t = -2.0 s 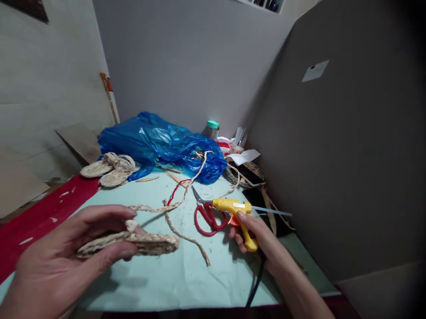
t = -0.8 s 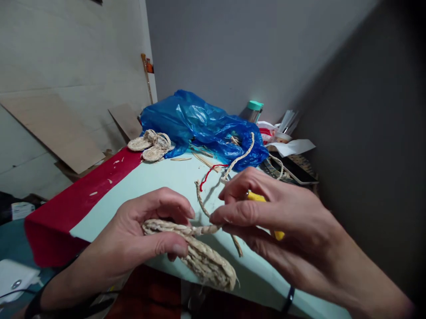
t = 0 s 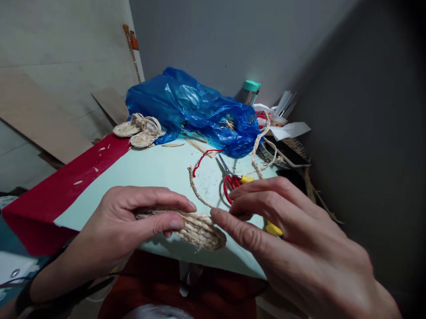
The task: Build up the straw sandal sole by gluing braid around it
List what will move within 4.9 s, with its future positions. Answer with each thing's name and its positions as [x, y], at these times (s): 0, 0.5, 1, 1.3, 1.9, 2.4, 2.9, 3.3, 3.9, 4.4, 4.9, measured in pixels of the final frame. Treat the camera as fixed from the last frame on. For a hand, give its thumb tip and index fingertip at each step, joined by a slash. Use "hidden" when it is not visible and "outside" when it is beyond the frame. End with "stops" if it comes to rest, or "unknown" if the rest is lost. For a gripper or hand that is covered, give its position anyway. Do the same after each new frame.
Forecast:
woven straw sole with trailing braid: [185, 227] [189, 221] [187, 224] [185, 224] [181, 243] [194, 226] [196, 230] [199, 226] [203, 225] [202, 227] [206, 228]
left hand: [190, 218]/[195, 211] [191, 211]/[193, 208] [192, 209]/[195, 208] [182, 196]/[197, 203] [186, 196]/[193, 207] [202, 230]/[209, 215] [203, 234]/[212, 220] [198, 234]/[205, 213] [191, 230]/[200, 215] [186, 226]/[195, 222] [184, 228]/[199, 231]
right hand: [238, 234]/[217, 220] [242, 241]/[219, 217] [217, 239]/[213, 216] [220, 237]/[211, 215] [221, 248]/[209, 227] [224, 230]/[217, 225] [219, 246]/[212, 226] [224, 243]/[216, 217] [233, 243]/[226, 220] [230, 244]/[225, 221] [232, 245]/[228, 225]

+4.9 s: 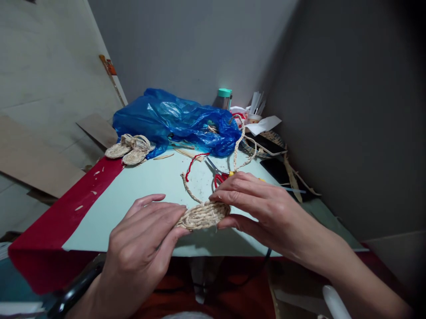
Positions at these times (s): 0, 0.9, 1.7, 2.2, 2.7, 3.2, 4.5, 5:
woven straw sole with trailing braid: [198, 217] [186, 227] [187, 199] [190, 195] [188, 197] [208, 187] [170, 207] [176, 206]
left hand: [181, 223]/[192, 220] [189, 209]/[192, 215] [186, 199]/[186, 198] [190, 195]/[195, 193] [190, 198]/[194, 190] [156, 180]/[158, 173] [166, 202]/[169, 207] [161, 202]/[170, 217]
right hand: [220, 225]/[214, 210] [203, 205]/[190, 200] [198, 226]/[195, 213] [208, 216]/[202, 205] [206, 217]/[200, 209] [221, 205]/[217, 200] [169, 226]/[179, 201] [175, 221]/[180, 200]

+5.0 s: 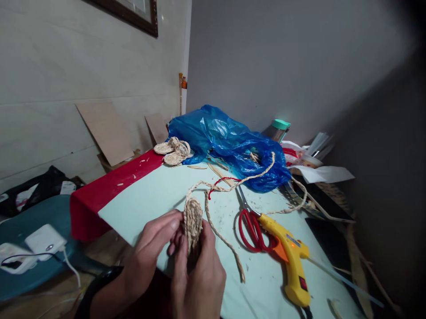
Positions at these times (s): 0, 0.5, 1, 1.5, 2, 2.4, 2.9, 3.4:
woven straw sole with trailing braid: [193, 226] [192, 230] [189, 286] [181, 290] [216, 235] [209, 223] [202, 235] [218, 284]
left hand: [182, 216]/[183, 235] [192, 228]/[195, 220] [181, 281]/[193, 296] [173, 276]/[193, 290] [200, 238]/[219, 236] [200, 220]/[211, 222] [194, 228]/[199, 212] [171, 230]/[171, 226]
right hand: [186, 242]/[198, 220] [190, 248]/[198, 225] [188, 268]/[179, 264] [186, 296]/[198, 241] [222, 225]/[218, 228] [205, 223]/[221, 198] [213, 221]/[229, 216] [243, 245]/[241, 224]

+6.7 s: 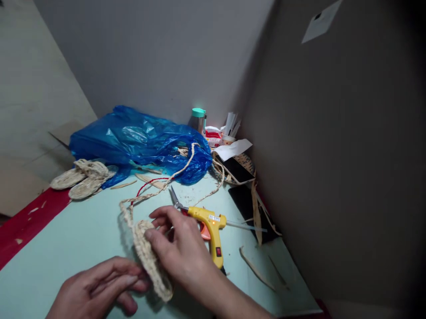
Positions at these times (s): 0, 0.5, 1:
woven straw sole with trailing braid: [152, 259] [131, 261] [74, 275]
right hand: [149, 232]/[149, 219] [130, 231]/[135, 217] [88, 241]/[99, 221]

